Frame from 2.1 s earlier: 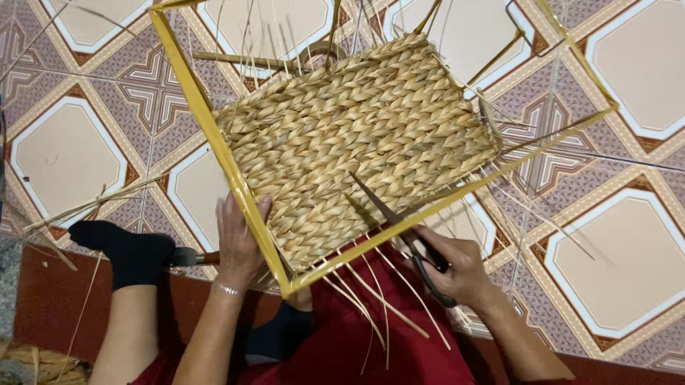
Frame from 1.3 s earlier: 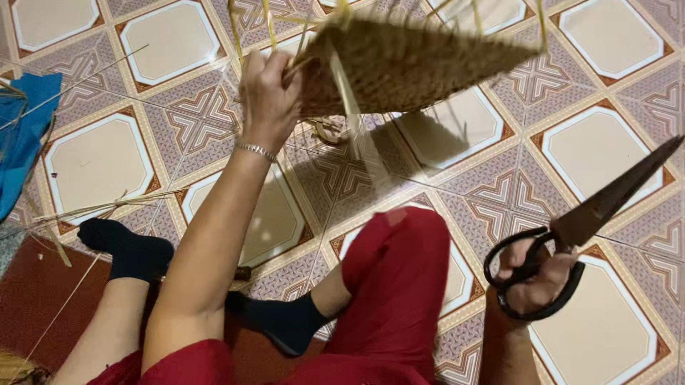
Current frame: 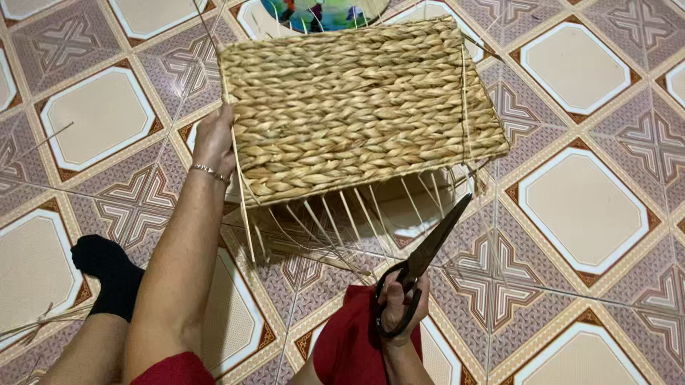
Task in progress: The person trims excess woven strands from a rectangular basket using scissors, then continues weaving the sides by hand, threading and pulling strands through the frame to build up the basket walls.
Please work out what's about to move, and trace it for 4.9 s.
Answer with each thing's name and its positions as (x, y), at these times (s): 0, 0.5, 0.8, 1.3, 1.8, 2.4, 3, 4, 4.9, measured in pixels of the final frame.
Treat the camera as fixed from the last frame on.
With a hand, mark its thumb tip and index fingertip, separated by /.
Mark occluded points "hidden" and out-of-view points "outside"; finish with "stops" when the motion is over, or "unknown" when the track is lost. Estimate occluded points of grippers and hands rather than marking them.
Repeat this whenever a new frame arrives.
rectangular woven basket with yellow frame: (359, 112) (363, 118) (334, 112) (259, 162) (247, 172) (263, 162) stops
large black-handled scissors: (412, 267) (410, 272) (404, 269) (442, 254) (420, 207) (424, 210) (459, 213) (453, 210) (455, 220)
left hand: (229, 107)/(242, 109) (263, 158)/(243, 149) (212, 146)/(211, 138) (119, 183)/(122, 178) (133, 185)/(126, 176) (344, 228)/(354, 196) (386, 224)/(388, 219) (347, 183)/(351, 181) (433, 210)/(434, 175)
right hand: (396, 282)/(402, 264) (393, 285)/(406, 261) (385, 291)/(406, 260) (441, 274)/(418, 284) (425, 206)/(411, 218) (418, 217)/(415, 218) (449, 213)/(450, 205) (443, 216)/(440, 219) (445, 224)/(441, 229)

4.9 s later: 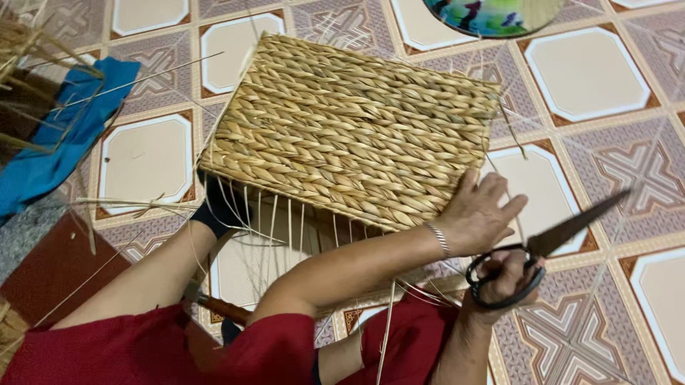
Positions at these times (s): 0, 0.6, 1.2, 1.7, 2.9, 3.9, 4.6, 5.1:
rectangular woven basket with yellow frame: (351, 134) (351, 134) (368, 133) (347, 137) (348, 100) (353, 111) (370, 129) (342, 59)
large black-handled scissors: (531, 250) (516, 241) (372, 300) (332, 265) (325, 278) stops
left hand: (506, 234)/(519, 198) (498, 185)/(502, 181) (243, 129)/(245, 137) (246, 146)/(250, 155) (277, 52)/(264, 35) (246, 81)/(250, 71) (277, 204)/(273, 222) (246, 126)/(255, 134)
right hand: (517, 251)/(510, 256) (482, 242)/(514, 235) (363, 323)/(372, 277) (348, 282)/(338, 252) (471, 80)/(498, 50) (505, 118)/(496, 116) (492, 82)/(524, 70) (540, 35)/(558, 28)

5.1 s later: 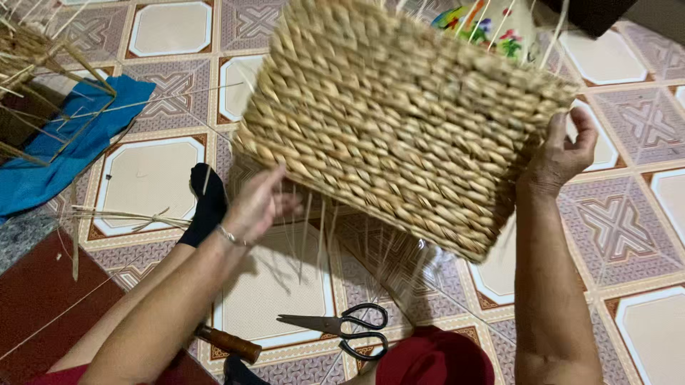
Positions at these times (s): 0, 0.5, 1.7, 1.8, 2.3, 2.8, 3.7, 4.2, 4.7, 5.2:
rectangular woven basket with yellow frame: (401, 123) (449, 45) (347, 190) (340, 189) (286, 264) (269, 286) (273, 294) (277, 286) (277, 291) (288, 291)
left hand: (281, 168)/(281, 174) outside (224, 195)/(222, 198) (215, 187)/(214, 192) (177, 269)/(158, 250) (295, 346)/(281, 317) (372, 345)/(372, 327) outside/(393, 361) (392, 372)/(404, 312) (357, 325)/(347, 223)
right hand: (557, 118)/(571, 114) (546, 72)/(591, 62) (523, 172)/(554, 128) (503, 170)/(524, 125) (410, 317)/(448, 312) (373, 347)/(400, 351) (447, 373)/(455, 360) (447, 375)/(449, 336) outside (402, 355)/(403, 358)

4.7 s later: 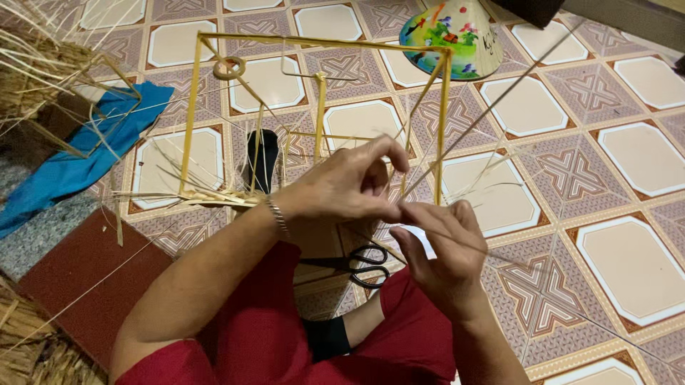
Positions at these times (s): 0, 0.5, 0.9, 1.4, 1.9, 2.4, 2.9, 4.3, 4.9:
rectangular woven basket with yellow frame: (316, 155) (324, 151) (328, 150) (332, 152) (323, 154) (318, 152) (323, 157) stops
left hand: (398, 212)/(403, 172) (372, 164)/(362, 91) (355, 174)/(345, 115) (303, 193)/(310, 200) (342, 184)/(357, 160) (388, 195)/(388, 183) (375, 180)/(379, 129) (349, 186)/(324, 112) (315, 201)/(298, 180)
right hand: (392, 226)/(403, 200) (404, 193)/(405, 196) (394, 199)/(393, 183) (403, 197)/(399, 182) (419, 179)/(410, 175) (413, 179)/(404, 169) (407, 182)/(405, 153) (388, 189)/(393, 182) (393, 206)/(380, 196)

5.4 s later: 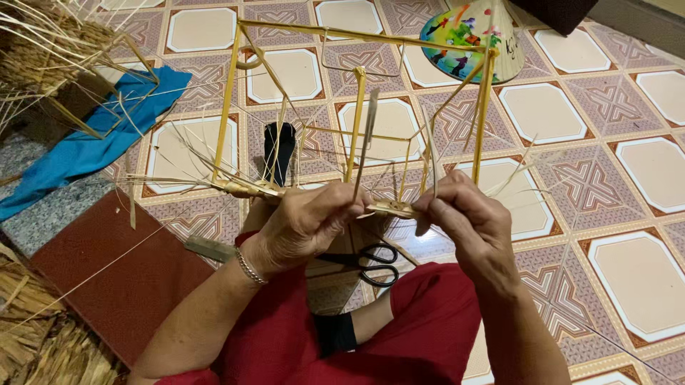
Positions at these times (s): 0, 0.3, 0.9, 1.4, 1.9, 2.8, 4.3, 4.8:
rectangular woven basket with yellow frame: (348, 155) (350, 153) (348, 171) (345, 173) (335, 162) (333, 161) (339, 162) (339, 155)
left hand: (363, 213)/(369, 201) (366, 208)/(373, 197) (375, 201)/(364, 197) (369, 210)/(372, 182) (356, 199)/(337, 146) (342, 212)/(328, 184) (393, 213)/(394, 205) (416, 198)/(416, 186)
right hand: (438, 203)/(423, 207) (476, 193)/(457, 195) (395, 135)/(394, 127) (401, 126)/(402, 113) (597, 210)/(629, 182) (436, 170)/(437, 172) (462, 175)/(448, 186) (454, 188)/(446, 184)

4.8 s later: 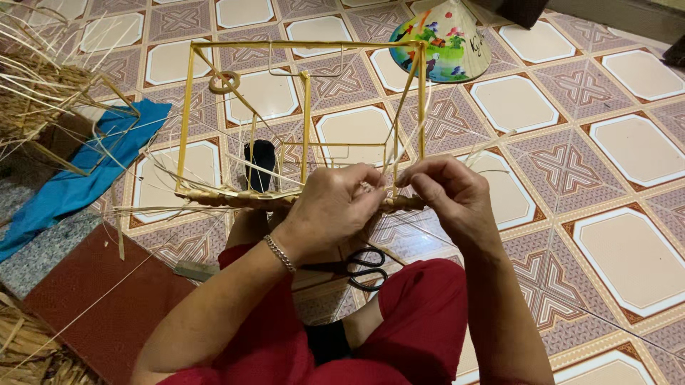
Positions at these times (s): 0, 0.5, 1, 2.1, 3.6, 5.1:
rectangular woven basket with yellow frame: (305, 160) (305, 156) (304, 153) (306, 163) (309, 156) (316, 143)
left hand: (384, 192)/(383, 181) (368, 185)/(368, 186) (362, 187)/(368, 188) (383, 176)/(371, 168) (397, 170)/(396, 163) (330, 133)/(317, 123)
right hand: (418, 179)/(411, 175) (403, 209)/(402, 196) (438, 180)/(433, 182) (399, 126)/(398, 124) (398, 131)/(411, 109) (387, 176)/(377, 164)

